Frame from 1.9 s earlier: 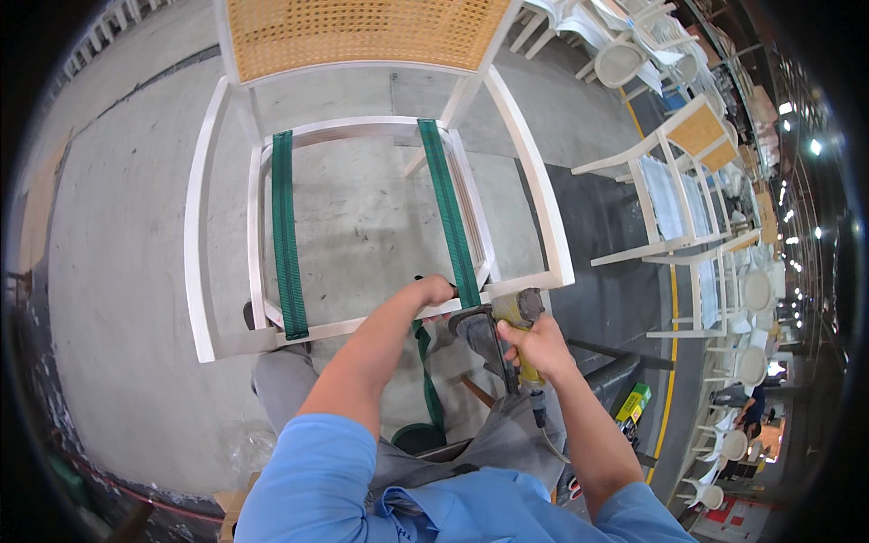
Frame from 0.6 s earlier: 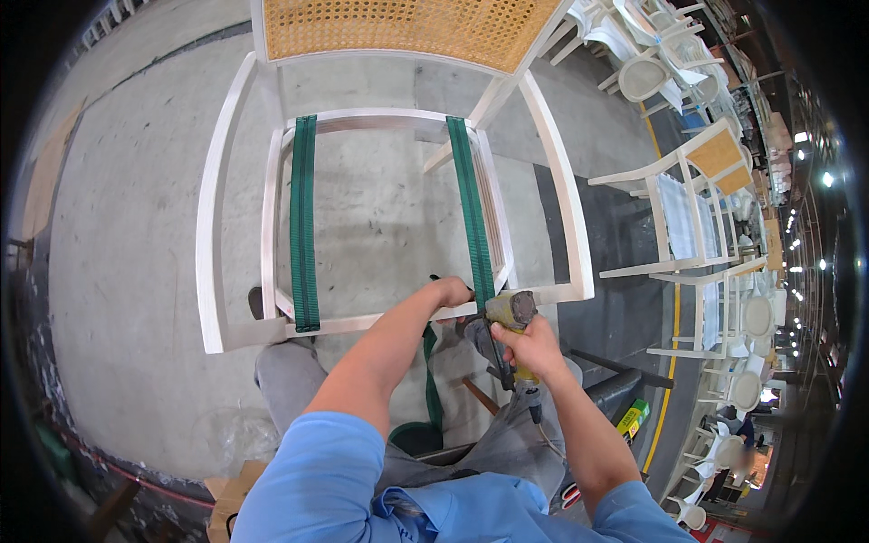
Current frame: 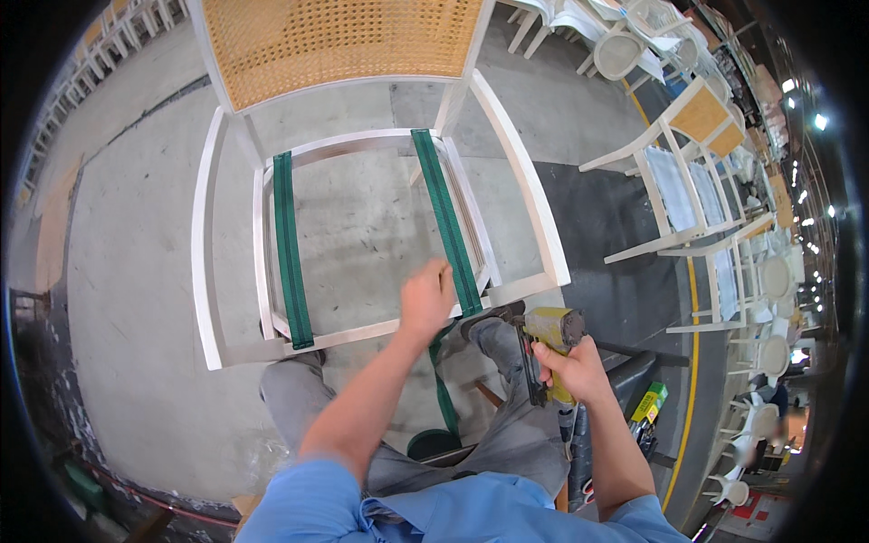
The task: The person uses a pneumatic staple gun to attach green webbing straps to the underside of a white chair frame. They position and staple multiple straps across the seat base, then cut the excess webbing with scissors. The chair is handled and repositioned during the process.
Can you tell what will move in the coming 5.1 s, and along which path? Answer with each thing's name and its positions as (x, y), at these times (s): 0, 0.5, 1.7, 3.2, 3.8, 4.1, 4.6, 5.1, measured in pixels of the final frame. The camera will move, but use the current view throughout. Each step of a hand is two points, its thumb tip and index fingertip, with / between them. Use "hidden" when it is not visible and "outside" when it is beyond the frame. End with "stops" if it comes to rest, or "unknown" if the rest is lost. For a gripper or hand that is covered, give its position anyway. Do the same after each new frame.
yellow pneumatic staple gun: (550, 345) (544, 351) (497, 311) (603, 416) stops
red-handled scissors: hidden hidden hidden hidden (583, 473) (589, 489) (504, 337) (481, 314)
long green webbing strap: (440, 367) (448, 374) (444, 350) (452, 373) (459, 376) (459, 372) (471, 356) (471, 350)
left hand: (445, 273)/(441, 276) (464, 335)/(459, 325) (449, 270)/(458, 279) (455, 316)/(439, 289) (455, 321)/(441, 297) (439, 307)/(440, 309) (443, 273)/(447, 283) (451, 275)/(452, 288)
right hand: (531, 345)/(531, 345) (522, 353)/(523, 350) (474, 307)/(481, 312) (609, 399)/(600, 405) (578, 470)/(586, 470) (595, 492)/(601, 474) (503, 357)/(516, 329) (491, 328)/(489, 305)

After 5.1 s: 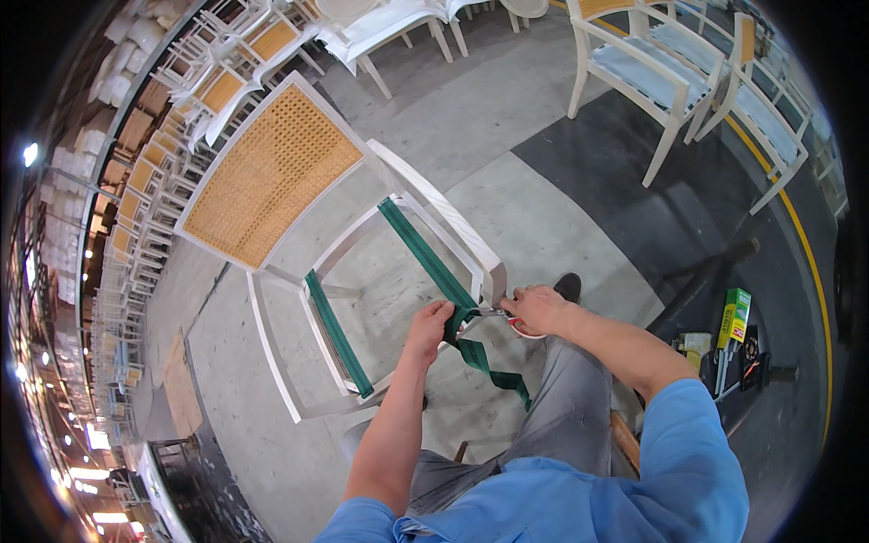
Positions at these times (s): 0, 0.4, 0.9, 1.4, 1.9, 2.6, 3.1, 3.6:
red-handled scissors: (505, 316) (500, 324) (498, 350) (717, 426) (691, 436) hidden hidden hidden
long green webbing strap: (471, 353) (470, 353) (463, 349) (459, 363) (478, 380) (444, 428) (400, 406) (423, 418)
left hand: (450, 299)/(460, 307) (448, 301)/(456, 308) (424, 302)/(435, 304) (426, 335)/(429, 340) (447, 366)/(445, 372) (405, 444)/(408, 442) (398, 436)/(387, 385) (399, 403)/(417, 395)
right hand: (519, 325)/(509, 306) (508, 333)/(498, 313) (507, 355)/(502, 336) (705, 422)/(724, 423) (686, 432)/(701, 416) (451, 414)/(455, 423) (453, 448)/(453, 451) (471, 433)/(466, 427)

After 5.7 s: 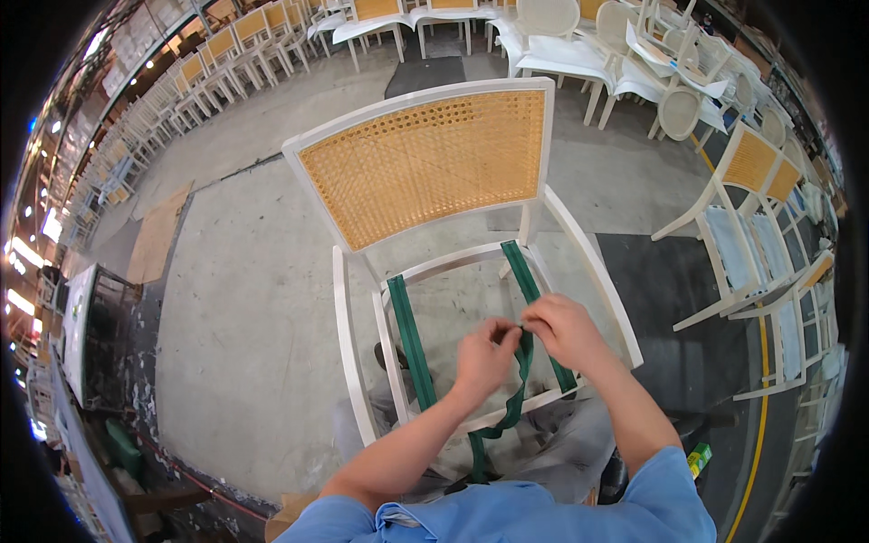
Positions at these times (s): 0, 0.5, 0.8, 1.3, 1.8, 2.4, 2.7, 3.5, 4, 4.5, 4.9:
yellow pneumatic staple gun: (650, 479) (650, 479) (650, 479) (650, 479) (650, 479) (651, 476) (658, 473) (483, 264) (460, 252) (465, 250) (459, 253)
long green webbing strap: (520, 380) (480, 332) (479, 329) (479, 330) (484, 337) (475, 338) (475, 336) (484, 334) (485, 338) (487, 332) (492, 334)
left hand: (517, 335)/(513, 329) (449, 295)/(444, 272) (457, 286)/(450, 258) (459, 284)/(448, 257) (454, 283)/(446, 254) (446, 283)/(438, 257) (458, 277)/(451, 252) (457, 275)/(451, 255) (461, 275)/(453, 254) (459, 272)/(449, 265) (462, 274)/(461, 277)
right hand: (531, 329)/(529, 324) (456, 256)/(457, 256) (450, 254)/(453, 253) (452, 253)/(454, 250) (615, 412)/(617, 410) (635, 477)/(641, 477) (656, 476)/(675, 470) (475, 255)/(481, 258) (449, 244)/(457, 250) (455, 243)/(460, 249) (449, 248)/(457, 255)

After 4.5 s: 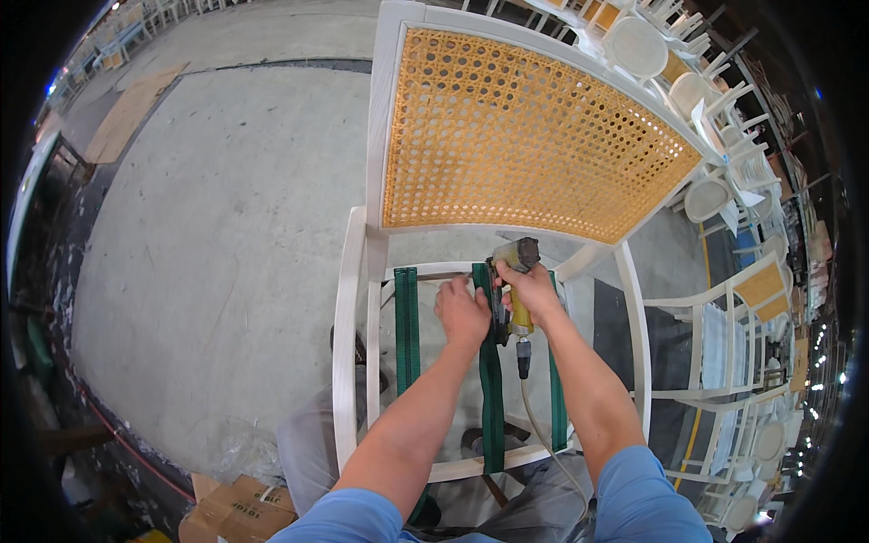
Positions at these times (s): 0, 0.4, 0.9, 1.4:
yellow pneumatic staple gun: (516, 282) (506, 284) (497, 286) (506, 289)
left hand: (478, 293)/(467, 279) (475, 293)/(470, 293) stops

